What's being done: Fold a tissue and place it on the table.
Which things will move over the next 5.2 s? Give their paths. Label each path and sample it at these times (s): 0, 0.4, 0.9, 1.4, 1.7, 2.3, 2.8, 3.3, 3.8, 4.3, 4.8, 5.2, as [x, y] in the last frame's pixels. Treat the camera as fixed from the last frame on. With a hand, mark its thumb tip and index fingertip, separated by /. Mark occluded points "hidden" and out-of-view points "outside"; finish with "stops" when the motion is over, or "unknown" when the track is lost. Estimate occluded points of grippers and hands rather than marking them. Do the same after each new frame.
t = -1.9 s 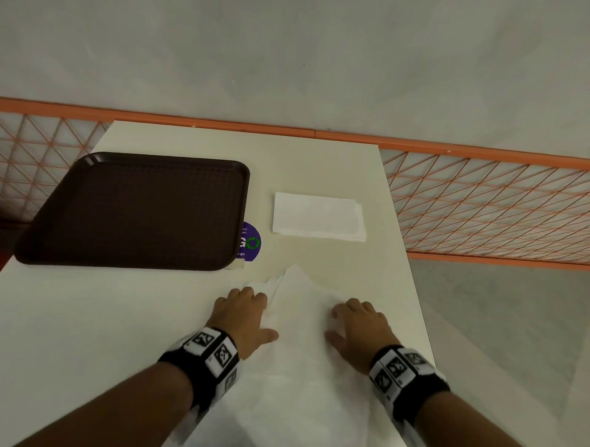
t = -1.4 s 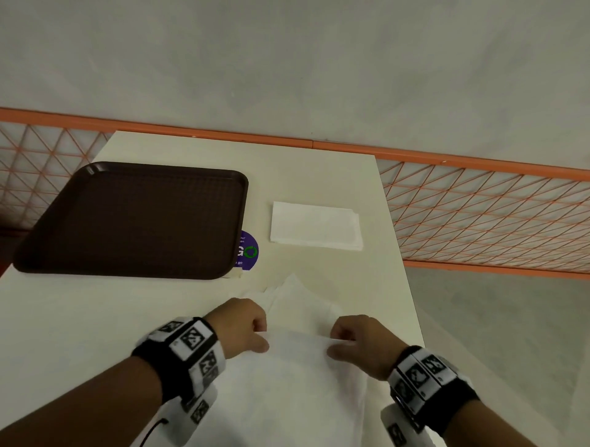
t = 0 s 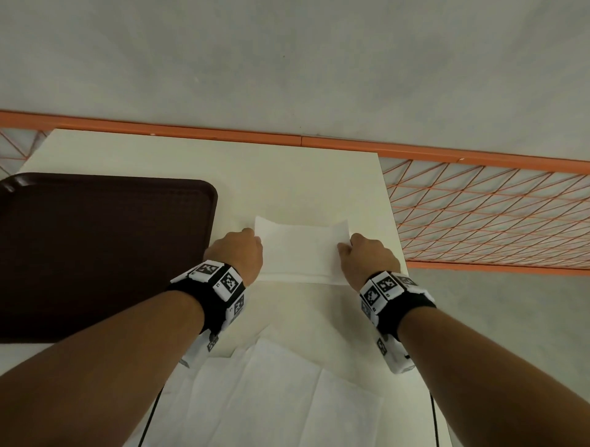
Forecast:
white paper tissue: [302, 406] [302, 406] [302, 406] [289, 420] [288, 418] [286, 367] [267, 391] [273, 392] [279, 413] [277, 405] [276, 403] [276, 410]
left hand: [253, 233]/[245, 244] [256, 237]/[238, 239] [330, 409]/[328, 364] [322, 400]/[323, 387] [320, 411]/[313, 406] [237, 360]/[238, 369] [178, 410]/[188, 377] [187, 425]/[189, 418] [197, 417]/[200, 417] outside/[259, 414] [238, 438]/[228, 397] [232, 443]/[227, 410]
right hand: [345, 240]/[355, 250] [338, 247]/[362, 247] [344, 415]/[357, 423] outside outside/[364, 438] outside outside/[316, 415] outside/[325, 446] [321, 431]/[325, 442] outside/[280, 409] [297, 439]/[301, 402] [296, 438]/[303, 423]

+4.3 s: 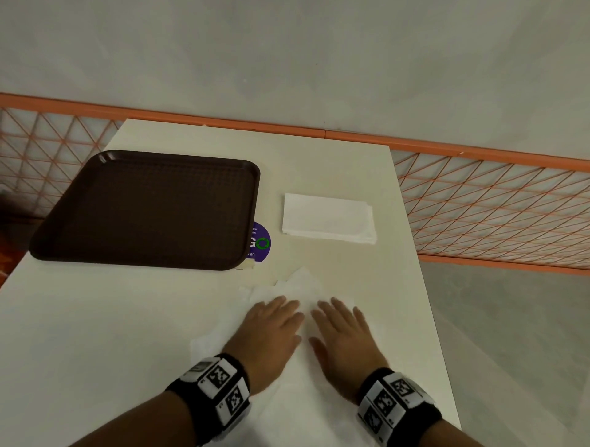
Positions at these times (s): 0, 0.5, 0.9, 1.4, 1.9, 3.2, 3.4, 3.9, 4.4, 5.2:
white paper tissue: [305, 336] [304, 334] [305, 336] [311, 317] [328, 220] stops
white paper tissue: hidden hidden hidden hidden [305, 368] [305, 368] [305, 368] [305, 368] [300, 364] [300, 334]
left hand: [298, 335]/[300, 321] [286, 332]/[275, 311] [282, 334]/[275, 318] [266, 292]/[271, 296] [292, 194]/[286, 198] [294, 207]/[278, 206] [303, 248]/[295, 242] [330, 333]/[332, 308] [339, 323]/[336, 319] [252, 314]/[257, 293]
right hand: [314, 339]/[314, 320] [328, 336]/[329, 318] [327, 336]/[332, 328] [354, 309]/[353, 318] [369, 207]/[368, 215] [362, 216]/[378, 213] [350, 256]/[355, 254] [340, 361]/[345, 352] [359, 359]/[378, 342] [348, 332]/[368, 304]

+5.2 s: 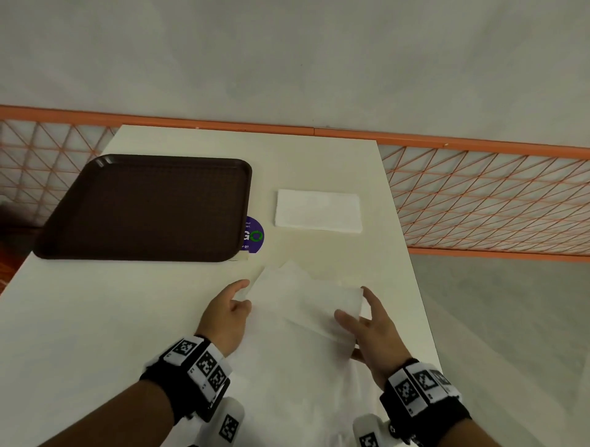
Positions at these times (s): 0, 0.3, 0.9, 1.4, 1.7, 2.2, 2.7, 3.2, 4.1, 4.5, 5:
white paper tissue: [297, 324] [294, 322] [297, 320] [304, 305] [300, 326] [295, 326] [300, 320] [300, 327] [317, 213] stops
left hand: [246, 300]/[251, 280] [239, 303]/[255, 292] [253, 298]/[253, 290] [255, 284]/[257, 286] [257, 291]/[258, 294] [283, 320]/[279, 319] [279, 313]/[265, 295] [272, 314]/[268, 310] [286, 191]/[274, 197] [286, 192]/[276, 197] [282, 192]/[270, 196]
right hand: [337, 311]/[356, 286] [333, 325]/[351, 289] [338, 318]/[341, 311] [349, 304]/[355, 305] [338, 302]/[338, 302] [309, 320]/[308, 319] [326, 313]/[324, 294] [334, 319]/[337, 317] [352, 198]/[356, 203] [349, 201]/[356, 205] [349, 200]/[364, 202]

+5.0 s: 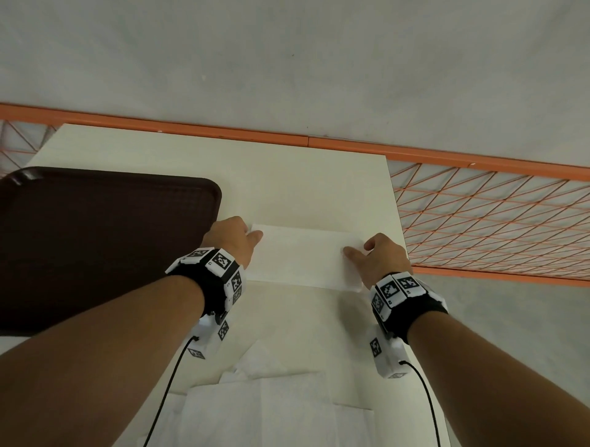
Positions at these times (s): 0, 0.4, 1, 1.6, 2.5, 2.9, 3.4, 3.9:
white paper tissue: [260, 419] [260, 419] [255, 439] [263, 426] [272, 395] [259, 405] [255, 407] [252, 412]
left hand: [258, 230]/[243, 233] [282, 341]/[269, 331] [280, 406]/[271, 378] [269, 428]/[266, 422] [200, 354]/[209, 342] [155, 395]/[172, 357] [162, 411]/[184, 373] [184, 426]/[192, 405]
right hand: [347, 246]/[366, 247] [321, 337]/[335, 349] outside outside/[341, 443] outside outside/[339, 407] outside/[317, 410] outside/[308, 411]

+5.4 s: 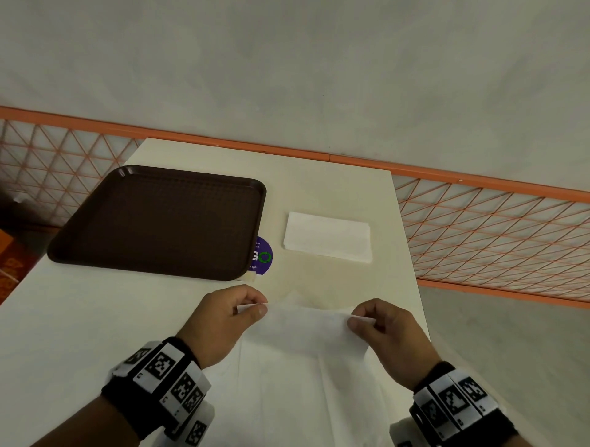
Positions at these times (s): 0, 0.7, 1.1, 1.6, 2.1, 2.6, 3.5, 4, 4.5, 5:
white paper tissue: [304, 330] [298, 354] [301, 353] [304, 352] [308, 347] [319, 290] [327, 237] stops
white paper tissue: hidden hidden hidden hidden hidden hidden [296, 377] [296, 377] [296, 377] [281, 383]
left hand: [264, 305]/[266, 305] [287, 358]/[284, 350] [284, 351]/[275, 338] [286, 348]/[286, 315] [281, 331]/[278, 326] [279, 268]/[274, 280] [294, 218]/[285, 225] [297, 219]/[285, 220] [313, 303]/[308, 308] [317, 324]/[330, 319]
right hand: [350, 322]/[355, 328] [309, 356]/[307, 352] [334, 355]/[334, 351] [327, 345]/[322, 336] [341, 328]/[343, 328] [355, 284]/[358, 287] [358, 227]/[366, 231] [359, 233]/[372, 237] [325, 360]/[337, 365] [315, 376]/[329, 364]

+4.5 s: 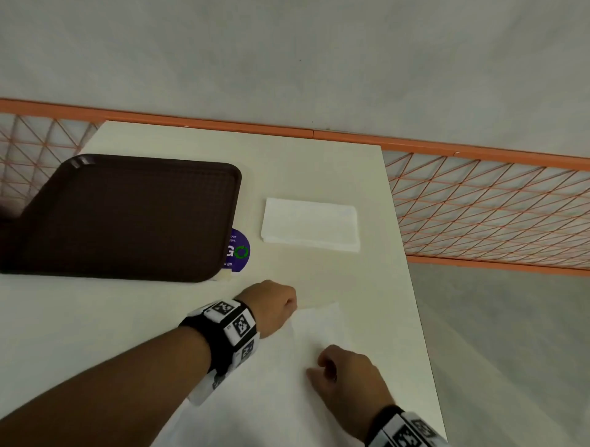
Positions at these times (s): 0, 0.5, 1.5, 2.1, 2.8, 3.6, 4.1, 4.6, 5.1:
white paper tissue: [272, 382] [269, 380] [283, 343] [285, 362] [288, 355] [292, 352] [290, 334] [309, 234] [312, 232]
left hand: [293, 303]/[289, 309] [296, 329]/[312, 321] [259, 342]/[264, 333] [235, 348]/[232, 352] [262, 377]/[255, 355] [255, 360]/[248, 337] [239, 320]/[246, 326] [265, 207]/[256, 223] [275, 197]/[264, 206]
right hand: [306, 368]/[321, 372] [295, 390]/[312, 371] [290, 358]/[283, 355] [311, 364]/[319, 383] [298, 366]/[305, 349] [310, 358]/[314, 340] [330, 331]/[329, 337] [342, 224]/[347, 233] [348, 207]/[352, 212]

